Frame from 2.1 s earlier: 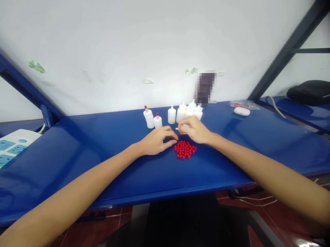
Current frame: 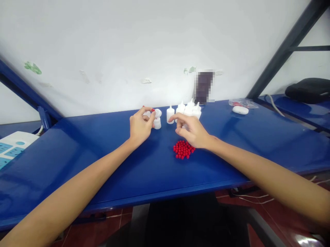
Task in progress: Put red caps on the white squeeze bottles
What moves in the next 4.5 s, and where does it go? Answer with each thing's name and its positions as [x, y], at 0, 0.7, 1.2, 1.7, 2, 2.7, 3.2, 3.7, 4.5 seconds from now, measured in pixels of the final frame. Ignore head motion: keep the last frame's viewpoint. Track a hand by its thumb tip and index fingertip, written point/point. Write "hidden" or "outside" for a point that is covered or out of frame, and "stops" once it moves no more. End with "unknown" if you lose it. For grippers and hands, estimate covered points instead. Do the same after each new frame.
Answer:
white squeeze bottle top: hidden [182, 122] [180, 123] [177, 129] [178, 128] [158, 110] [157, 111] [156, 114] [156, 114]
small red cap: hidden hidden [176, 145] [171, 129] [171, 128] [154, 107] stops
white squeeze bottle top: [171, 112] [171, 112] [171, 112] [171, 112] [171, 112] [171, 112] [171, 112] [172, 122] [180, 123]
left hand: [155, 113]/[155, 113] [160, 120]/[164, 116] [172, 150]/[176, 148] [171, 132]/[173, 130] [170, 132]/[172, 129] [158, 110]/[155, 109] [156, 108]/[155, 107] [170, 137]/[163, 145] [174, 145]/[180, 145]
right hand: [177, 129]/[169, 124] [172, 123]/[168, 123] [173, 124]/[169, 126] [175, 133]/[178, 136] [169, 132]/[175, 135] [173, 122]/[171, 110] [170, 118]/[168, 111] [168, 125]/[170, 120] [172, 125]/[174, 124]

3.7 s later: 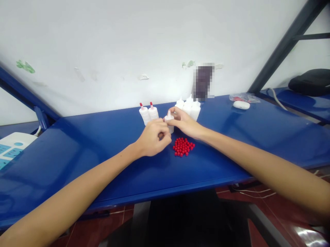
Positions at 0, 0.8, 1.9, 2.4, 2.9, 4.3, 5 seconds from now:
white squeeze bottle top: [169, 119] [178, 119] [179, 127] [180, 127] [178, 129] [177, 128] hidden
small red cap: hidden hidden [172, 140] [171, 141] [170, 141] [170, 129] hidden
left hand: [168, 134]/[160, 143] [172, 143]/[179, 142] [171, 143]/[176, 138] [168, 141]/[172, 140] [171, 145]/[168, 141] [171, 132]/[166, 138] [171, 135]/[167, 138]
right hand: [166, 122]/[167, 117] [170, 122]/[172, 121] [174, 122]/[177, 130] [175, 119]/[176, 130] [171, 125]/[173, 132] [169, 132]/[179, 136] [168, 134]/[175, 139]

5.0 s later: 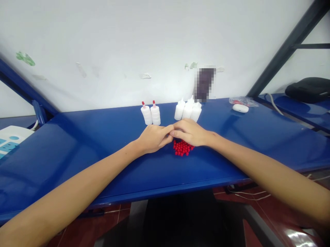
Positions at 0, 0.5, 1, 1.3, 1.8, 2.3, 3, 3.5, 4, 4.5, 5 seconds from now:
white squeeze bottle top: hidden hidden [164, 131] [144, 128] stops
small red cap: hidden hidden [159, 125] [156, 125] [150, 123] [143, 122] [143, 122] [143, 122] hidden hidden hidden
white squeeze bottle top: hidden hidden hidden hidden [180, 126] hidden hidden [148, 114] [144, 121] [144, 124] [144, 124]
white squeeze bottle top: hidden hidden hidden hidden hidden hidden hidden hidden [185, 124] [176, 125] [179, 126]
left hand: [172, 134]/[168, 137] [172, 136]/[168, 139] [162, 129]/[152, 135] [146, 127]/[132, 128] [168, 128]/[155, 135] [177, 135]/[169, 139] [178, 135]/[171, 136] [140, 111]/[139, 118] [144, 118]/[134, 125] [145, 115]/[135, 124] [168, 129]/[166, 128]
right hand: [169, 133]/[175, 138] [171, 132]/[177, 139] [173, 124]/[168, 121] [173, 123]/[171, 128] [178, 124]/[179, 134] [169, 135]/[179, 134] [175, 135]/[172, 135] [175, 117]/[172, 124] [183, 123]/[177, 119] [169, 129]/[164, 130] [174, 129]/[172, 134]

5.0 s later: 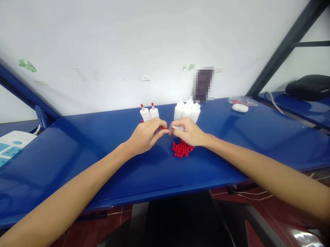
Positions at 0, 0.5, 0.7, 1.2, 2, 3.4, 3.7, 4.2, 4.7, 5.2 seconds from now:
white squeeze bottle top: [178, 128] [179, 132] [167, 127] [139, 114] [144, 123] stops
small red cap: [165, 128] [172, 133] hidden hidden hidden [142, 118] stops
white squeeze bottle top: hidden hidden hidden hidden [181, 122] [183, 127] [182, 130] [181, 133] [179, 136] [173, 123]
small red cap: hidden hidden hidden hidden hidden [169, 127] [170, 130] [171, 131] [171, 135] [164, 122]
left hand: [167, 131]/[165, 130] [171, 136]/[175, 134] [170, 136]/[176, 134] [134, 109]/[129, 122] [146, 115]/[135, 127] [171, 129]/[171, 127] [173, 132]/[172, 131] [172, 132]/[171, 135] [174, 135]/[172, 139] [168, 124]/[165, 122]
right hand: [173, 131]/[171, 136] [169, 137]/[176, 140] [169, 134]/[180, 140] [177, 122]/[176, 131] [183, 121]/[174, 120] [176, 129]/[167, 124] [174, 132]/[166, 129] [174, 134]/[163, 133] [174, 136]/[165, 136] [168, 131]/[163, 116]

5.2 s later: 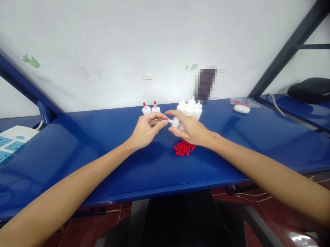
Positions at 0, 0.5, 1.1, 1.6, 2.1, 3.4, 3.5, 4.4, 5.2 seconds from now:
white squeeze bottle top: [175, 122] [142, 111] [144, 119] [144, 119] [144, 119] hidden hidden hidden hidden
small red cap: [167, 120] [138, 104] [143, 112] [143, 112] [143, 112] hidden hidden hidden hidden
white squeeze bottle top: [181, 127] [182, 124] [178, 121] hidden hidden [144, 116] stops
left hand: [170, 122]/[167, 121] [140, 107]/[141, 106] [142, 109]/[144, 106] [167, 133]/[176, 131] [171, 135]/[180, 132] [146, 108]/[146, 108] [145, 108]/[145, 108] [165, 130]/[164, 133] [177, 143]/[160, 150]
right hand: [170, 129]/[166, 115] [172, 124]/[186, 129] [173, 122]/[168, 126] [169, 133]/[171, 135] [169, 132]/[174, 135] [201, 96]/[203, 101] [200, 96]/[203, 101] [205, 99]/[205, 101] [194, 114]/[196, 115]

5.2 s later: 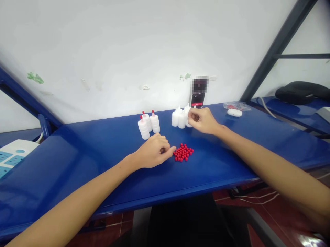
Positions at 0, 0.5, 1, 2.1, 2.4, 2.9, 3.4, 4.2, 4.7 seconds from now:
white squeeze bottle top: [191, 117] [193, 117] [192, 120] [179, 129] [179, 130] [178, 126] [176, 135] [166, 138] [160, 140]
small red cap: hidden hidden hidden [171, 146] [172, 143] [171, 139] [171, 134] [164, 135] [160, 135]
left hand: [176, 149]/[160, 157] [173, 146]/[174, 144] [172, 149]/[184, 143] [172, 147]/[173, 147] [174, 144]/[173, 145] [173, 140]/[172, 140] [172, 136]/[171, 135] [173, 140]/[175, 139] [163, 138]/[162, 134]
right hand: [191, 120]/[193, 122] [193, 112]/[194, 113] [189, 115]/[191, 118] [172, 129]/[179, 134] [173, 130]/[182, 135] [172, 128]/[170, 129] [171, 138]/[172, 139] [170, 138]/[175, 142] [176, 123]/[182, 125]

